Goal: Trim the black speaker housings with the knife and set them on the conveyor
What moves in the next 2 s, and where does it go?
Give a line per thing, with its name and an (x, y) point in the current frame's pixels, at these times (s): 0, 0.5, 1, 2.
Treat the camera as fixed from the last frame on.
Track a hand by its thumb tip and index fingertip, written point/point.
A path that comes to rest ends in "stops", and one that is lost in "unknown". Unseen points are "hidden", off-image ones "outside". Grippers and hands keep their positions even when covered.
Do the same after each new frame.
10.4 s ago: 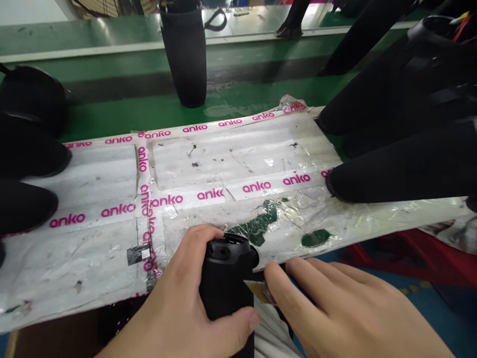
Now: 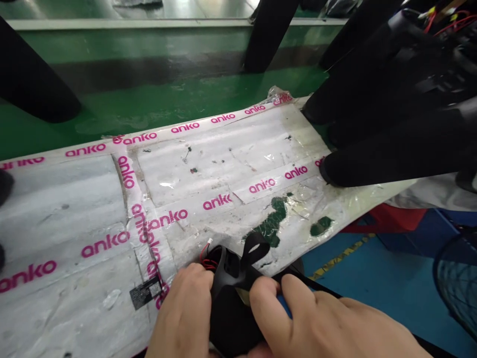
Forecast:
black speaker housing with strap: hidden (235, 316) (254, 339) (225, 356)
blue utility knife: hidden (271, 292) (316, 304) (299, 303)

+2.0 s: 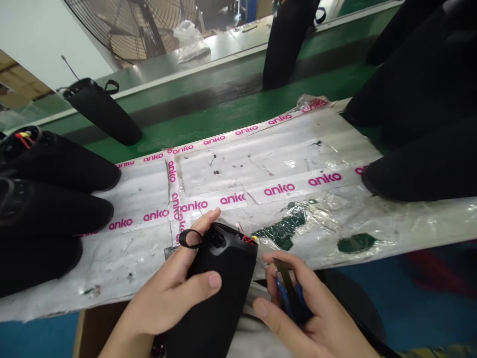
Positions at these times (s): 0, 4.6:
black speaker housing with strap: (288, 40) (258, 288)
blue utility knife: (291, 291) (308, 282)
left hand: (219, 271)/(215, 216) (271, 297)/(258, 233)
right hand: (260, 286)/(256, 258) (320, 285)/(292, 268)

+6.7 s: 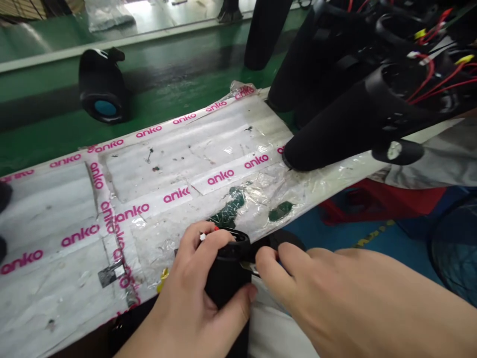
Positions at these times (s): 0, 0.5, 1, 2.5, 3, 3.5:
black speaker housing with strap: (227, 280) (215, 284) (216, 296) (197, 272) (214, 269) (206, 287)
blue utility knife: (255, 270) (258, 274) (261, 278) (236, 257) (244, 253) (254, 265)
left hand: (235, 280)/(239, 245) (227, 275)/(223, 243) (229, 355)/(188, 219) (211, 278)/(193, 231) (225, 277)/(213, 236) (219, 293)/(205, 229)

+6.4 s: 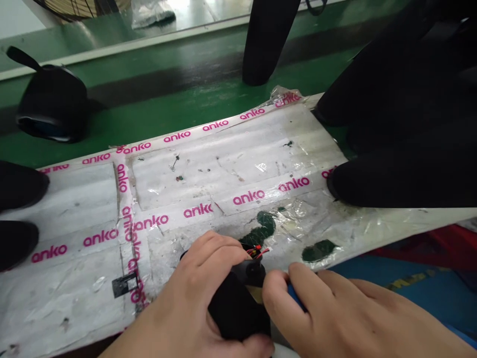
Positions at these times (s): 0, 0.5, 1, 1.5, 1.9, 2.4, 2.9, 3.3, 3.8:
black speaker housing with strap: (238, 306) (246, 306) (236, 311) (261, 317) (266, 326) (225, 352) (226, 337) (228, 332) (245, 350)
blue utility knife: hidden (278, 272) (297, 291) (320, 314) (321, 332) (307, 318) (287, 307) (286, 309) (288, 294)
left hand: (258, 331)/(255, 270) (252, 316)/(266, 275) (247, 318)/(252, 265) (263, 355)/(245, 251) outside/(261, 247) (252, 325)/(243, 264) (246, 336)/(248, 266) (250, 329)/(254, 268) (260, 319)/(268, 271)

